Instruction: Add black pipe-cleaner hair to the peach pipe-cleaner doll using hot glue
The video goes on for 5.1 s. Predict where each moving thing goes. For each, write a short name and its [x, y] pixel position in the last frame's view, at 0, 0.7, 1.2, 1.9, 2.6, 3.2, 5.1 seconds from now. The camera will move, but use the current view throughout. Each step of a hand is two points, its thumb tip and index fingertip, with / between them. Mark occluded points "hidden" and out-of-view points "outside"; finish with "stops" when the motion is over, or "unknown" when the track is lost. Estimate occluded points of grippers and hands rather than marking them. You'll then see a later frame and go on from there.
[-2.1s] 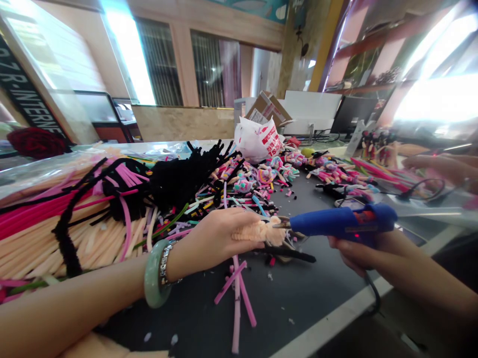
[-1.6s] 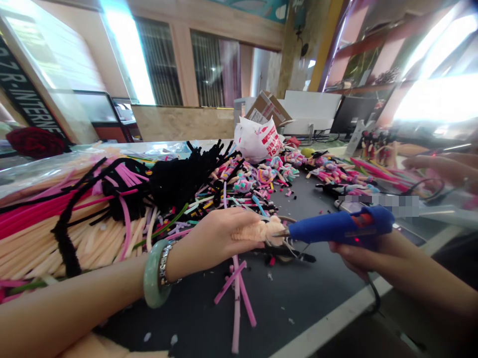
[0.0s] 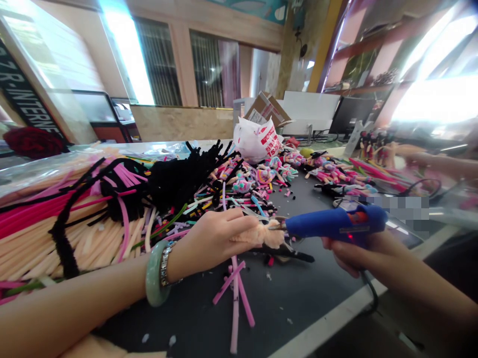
left hand: [256, 241]/[255, 230] [257, 244]/[255, 234] [256, 240]/[253, 233] [256, 244]/[254, 234] [255, 242]/[251, 234] [257, 243]/[247, 233] [257, 246]/[245, 234]

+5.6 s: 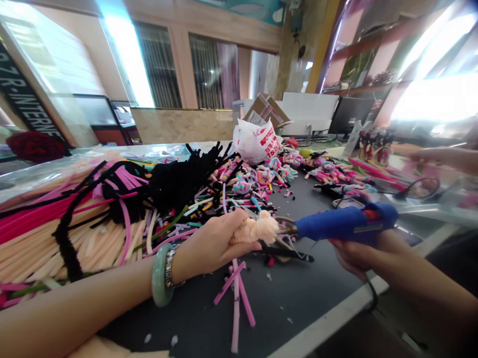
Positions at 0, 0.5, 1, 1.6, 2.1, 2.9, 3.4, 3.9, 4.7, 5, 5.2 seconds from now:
peach pipe-cleaner doll: [258, 229] [261, 235] [262, 233] [254, 220] [251, 216] [250, 205] [253, 212] [246, 206] [190, 175] [147, 169] [144, 170]
blue hot glue gun: [347, 223] [348, 221] [346, 219] [325, 243] [305, 267] [327, 251] [342, 240] [348, 218] [319, 193] stops
left hand: [257, 246]/[245, 234] [259, 251]/[246, 237] [257, 245]/[247, 236] [249, 228]/[242, 228] [247, 225]/[238, 226] [247, 219]/[251, 215] [248, 229]/[250, 223] [244, 219]/[243, 213] [204, 190]/[193, 197] [174, 181]/[160, 192] [172, 179]/[159, 191]
right hand: [338, 242]/[338, 254] [338, 240]/[332, 246] [335, 239]/[336, 250] unknown

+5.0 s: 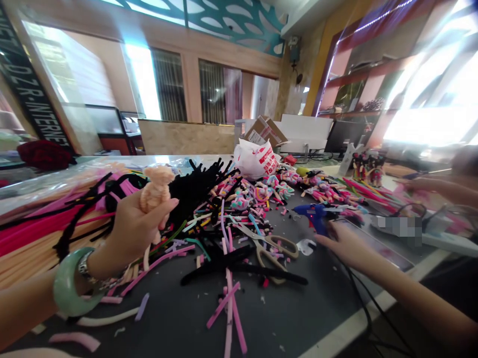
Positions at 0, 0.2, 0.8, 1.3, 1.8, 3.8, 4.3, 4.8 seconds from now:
peach pipe-cleaner doll: [156, 190] [153, 191] [191, 167] [196, 173] [192, 175] [208, 190] [227, 197] [233, 202]
short black pipe cleaner: [211, 267] [211, 267] [211, 267] [211, 267] [211, 267] hidden [311, 242] [301, 246]
left hand: [179, 201]/[165, 211] [177, 199]/[164, 210] [214, 172]/[207, 183] [209, 183]/[201, 188] [208, 184]/[200, 190] [225, 194]/[221, 201] [240, 206]/[236, 213] unknown
right hand: [317, 234]/[321, 228] [313, 256]/[317, 232] [203, 223]/[204, 243] [265, 207]/[258, 210] [244, 251]/[241, 242] unknown

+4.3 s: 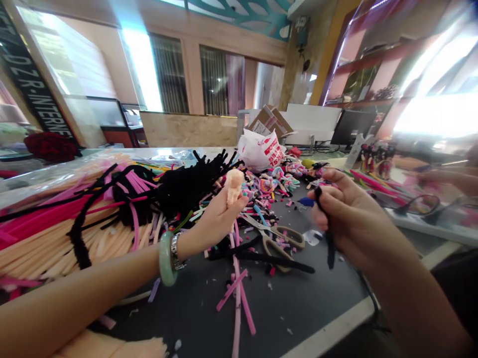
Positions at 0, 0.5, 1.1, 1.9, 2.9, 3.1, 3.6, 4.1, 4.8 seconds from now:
peach pipe-cleaner doll: [234, 186] [240, 192] [248, 198] [252, 207] [217, 182] [217, 184] [224, 191] stops
short black pipe cleaner: [327, 229] [317, 233] [307, 237] [289, 246] [262, 199] [262, 199] [265, 206] [268, 208] [272, 212]
right hand: [318, 194]/[326, 177] [301, 211]/[309, 187] [287, 221]/[305, 206] [268, 231]/[282, 222] [302, 220]/[304, 221] [297, 208]/[300, 210] [289, 209]/[286, 214] [291, 206]/[291, 201] [305, 200]/[306, 206]

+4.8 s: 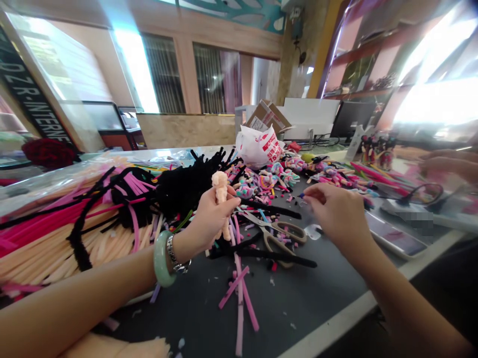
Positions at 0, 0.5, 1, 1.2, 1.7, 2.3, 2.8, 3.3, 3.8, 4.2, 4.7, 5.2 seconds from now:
peach pipe-cleaner doll: [221, 190] [222, 189] [249, 212] [252, 216] [254, 213] [254, 212] [240, 214] [241, 215] [239, 220] [241, 225] [245, 227] [244, 221]
short black pipe cleaner: [270, 208] [265, 203] [278, 199] [274, 208] [275, 212] [273, 207] [263, 201] [257, 205] [252, 207] [253, 210] [258, 213] [262, 208]
left hand: [242, 200]/[235, 195] [244, 197]/[235, 199] [262, 224]/[240, 226] [260, 217]/[245, 230] [251, 210]/[257, 226] [253, 213]/[253, 226] [243, 200]/[240, 219] [245, 194]/[245, 216] [241, 199]/[250, 218] [245, 203]/[256, 225] [251, 205]/[262, 237] [254, 200]/[254, 221]
right hand: [304, 194]/[305, 200] [282, 203]/[287, 221] [301, 197]/[308, 214] [295, 202]/[306, 221] [295, 205]/[310, 225] [293, 201]/[303, 221] [279, 206]/[287, 232] [262, 221]/[273, 250] [253, 228]/[261, 262] [248, 232]/[255, 266] [247, 229]/[257, 262] [259, 229]/[269, 243]

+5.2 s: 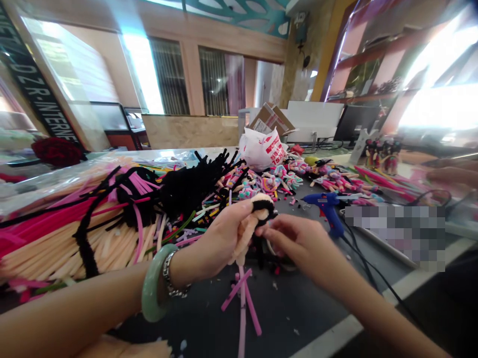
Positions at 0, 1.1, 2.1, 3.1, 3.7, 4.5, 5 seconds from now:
peach pipe-cleaner doll: [249, 223] [260, 211] [262, 214] [263, 215] [263, 217] stops
short black pipe cleaner: [267, 210] [268, 219] [265, 223] [262, 224] hidden hidden hidden
short black pipe cleaner: hidden [295, 258] [283, 208] [280, 226] [284, 229] [284, 233] [285, 234]
left hand: [259, 202]/[259, 223] [262, 210]/[257, 226] [263, 213]/[255, 226] [266, 218]/[258, 231] [267, 222]/[255, 233] [266, 225]/[255, 235] [271, 231]/[256, 235]
right hand: [263, 231]/[273, 246] [299, 269]/[310, 264] [291, 213]/[291, 219] [281, 227]/[274, 229] [284, 228]/[270, 227] [278, 232]/[263, 230] [274, 230]/[263, 231]

